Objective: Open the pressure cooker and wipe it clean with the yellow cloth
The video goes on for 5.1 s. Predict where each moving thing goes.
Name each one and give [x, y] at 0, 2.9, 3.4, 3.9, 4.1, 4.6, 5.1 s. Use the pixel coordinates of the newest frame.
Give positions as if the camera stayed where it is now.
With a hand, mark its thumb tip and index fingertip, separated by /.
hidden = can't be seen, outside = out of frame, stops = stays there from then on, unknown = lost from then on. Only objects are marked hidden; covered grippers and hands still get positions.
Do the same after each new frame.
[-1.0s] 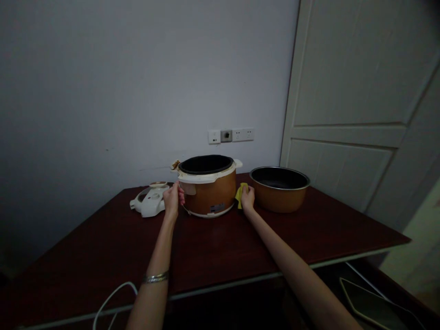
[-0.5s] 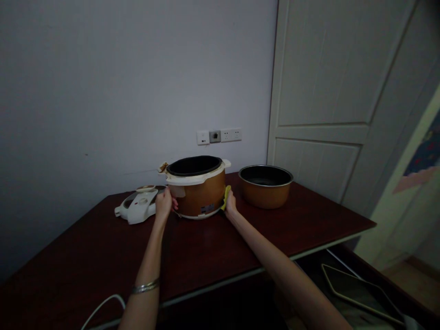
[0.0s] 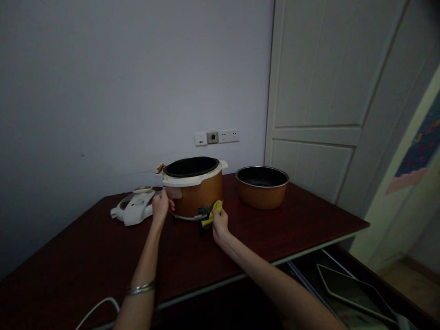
yellow cloth: [212, 214] [236, 221] [236, 221] [231, 224] [226, 224] [200, 217] [192, 200]
right hand: [210, 208]/[210, 208] [215, 169]/[219, 174] [226, 204]/[224, 202] [240, 234]/[232, 222] [237, 232]/[228, 219] [211, 224]/[199, 218] [197, 204]/[186, 194]

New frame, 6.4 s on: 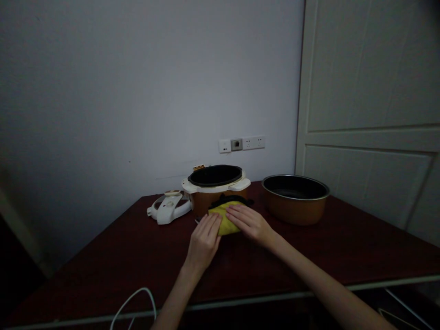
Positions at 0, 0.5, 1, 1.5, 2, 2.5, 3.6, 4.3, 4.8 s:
yellow cloth: [226, 217] [236, 217] [245, 231] [248, 196] [242, 224] [235, 217] [231, 240] [258, 239] [264, 238]
left hand: [213, 232]/[223, 217] [225, 225]/[236, 215] [235, 236]/[245, 232] [249, 210]/[253, 199] [241, 237]/[248, 227] [227, 233]/[238, 223] [215, 247]/[226, 244] [180, 190]/[176, 183] [174, 163]/[171, 158]
right hand: [237, 225]/[225, 217] [245, 221]/[232, 216] [253, 234]/[241, 232] [249, 201]/[246, 186] [252, 234]/[239, 221] [246, 227]/[234, 217] [238, 246]/[228, 241] [266, 250]/[252, 224] [263, 155]/[261, 151]

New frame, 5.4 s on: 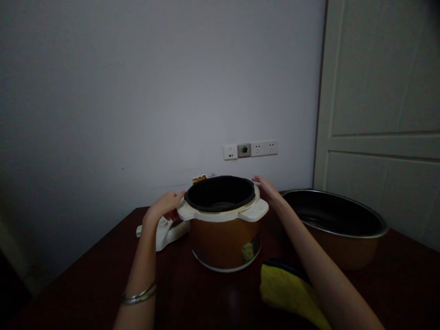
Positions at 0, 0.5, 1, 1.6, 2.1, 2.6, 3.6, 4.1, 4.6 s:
left hand: [185, 192]/[183, 208] [189, 192]/[185, 210] [190, 193]/[184, 209] [188, 191]/[183, 205] [189, 194]/[185, 209] [191, 193]/[187, 203] [184, 184]/[189, 188] [179, 186]/[186, 184] [185, 192]/[185, 194]

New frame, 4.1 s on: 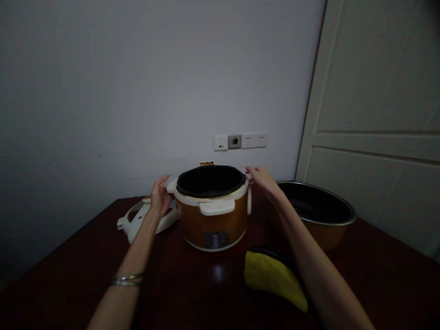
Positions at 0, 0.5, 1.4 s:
left hand: [165, 178]/[172, 175] [171, 183]/[171, 186] [173, 192]/[170, 191]

